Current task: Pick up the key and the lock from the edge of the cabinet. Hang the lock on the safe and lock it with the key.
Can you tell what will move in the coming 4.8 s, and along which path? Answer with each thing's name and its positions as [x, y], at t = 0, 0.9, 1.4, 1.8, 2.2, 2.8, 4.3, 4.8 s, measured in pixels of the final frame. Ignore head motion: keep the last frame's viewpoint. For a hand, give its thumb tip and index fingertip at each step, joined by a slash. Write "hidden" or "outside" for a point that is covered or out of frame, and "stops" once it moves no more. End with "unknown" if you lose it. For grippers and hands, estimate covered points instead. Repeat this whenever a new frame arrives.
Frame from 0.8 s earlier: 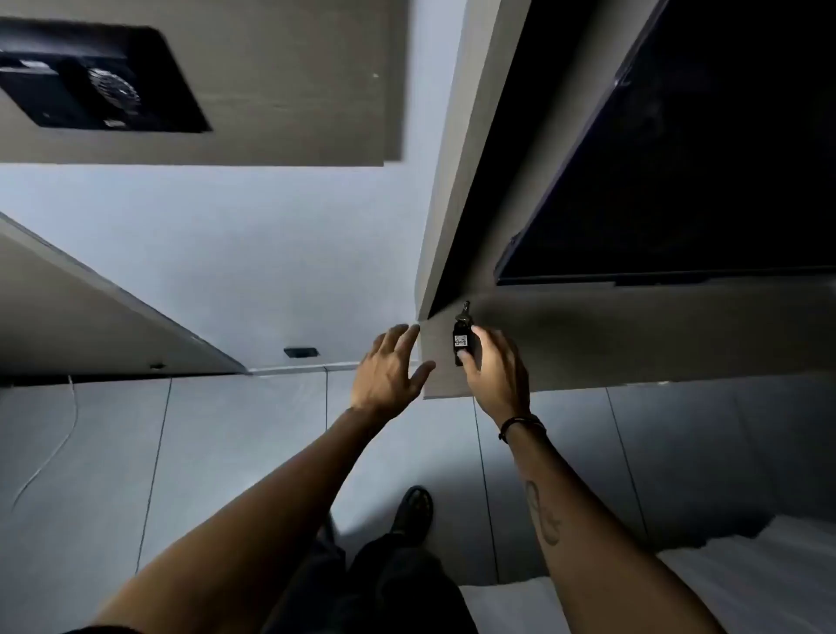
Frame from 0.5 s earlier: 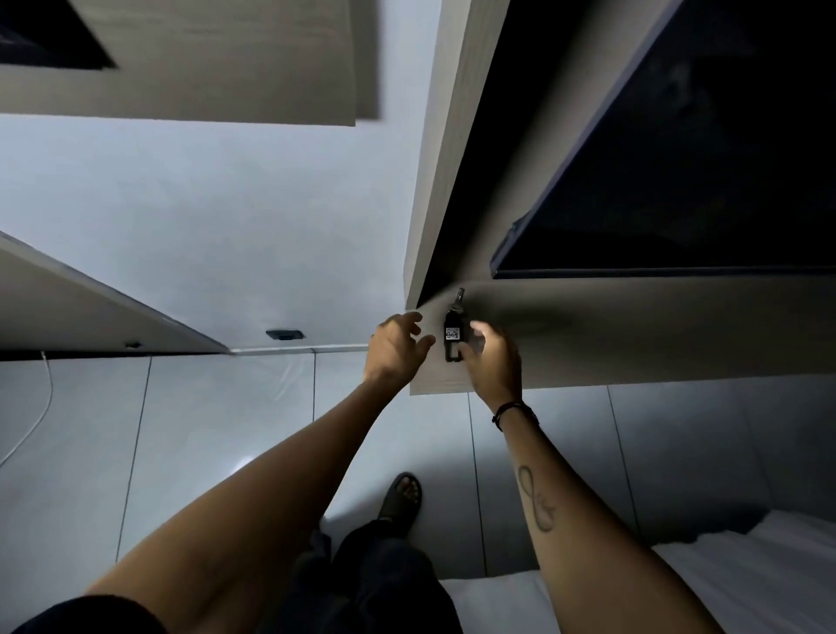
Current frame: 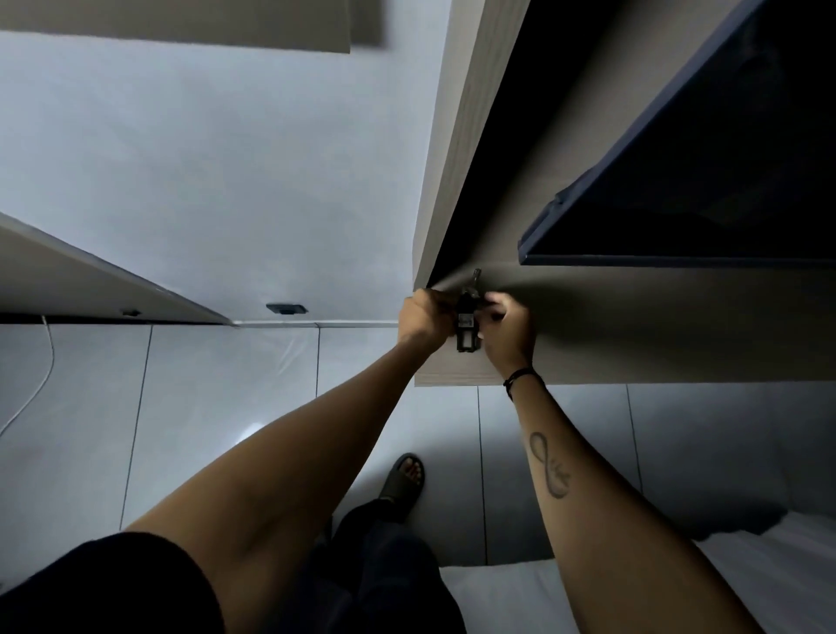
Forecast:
key with black tag fob: [466, 320] [455, 330] [410, 328] [311, 309] [41, 247] hidden hidden hidden
left hand: [443, 319]/[452, 310] [433, 324]/[440, 322] [398, 324]/[398, 318] [292, 305]/[292, 297] [36, 234]/[18, 224] unknown
right hand: [481, 316]/[485, 300] [465, 321]/[463, 312] [423, 318]/[421, 306] [325, 292]/[325, 281] [63, 223]/[46, 195] unknown

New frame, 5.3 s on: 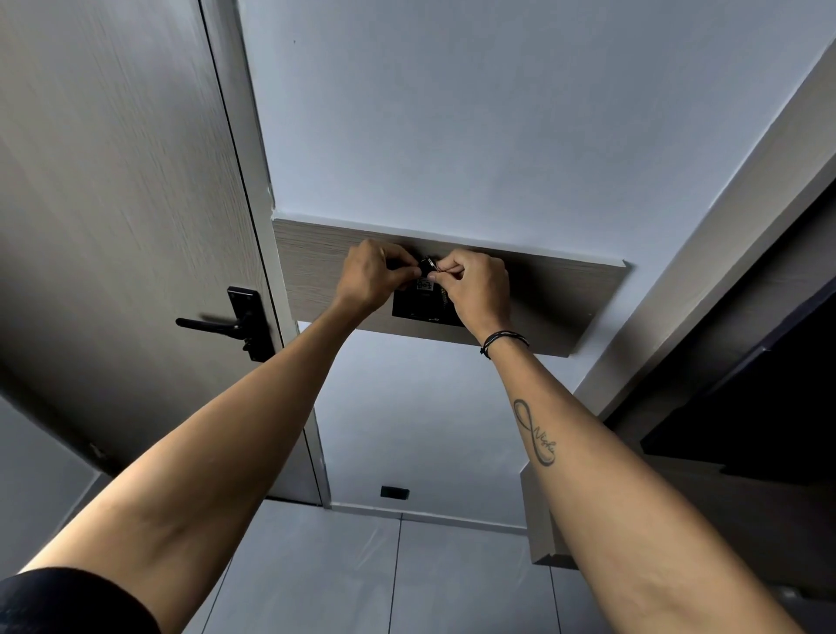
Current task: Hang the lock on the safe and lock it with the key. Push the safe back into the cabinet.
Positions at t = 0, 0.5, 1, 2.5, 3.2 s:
left hand: [417, 274]/[415, 272] [418, 276]/[415, 275] [418, 275]/[415, 276] [398, 268]/[381, 221] [418, 236]/[396, 179]
right hand: [431, 275]/[439, 273] [433, 282]/[444, 282] [434, 282]/[446, 284] [466, 282]/[505, 233] [465, 250]/[498, 199]

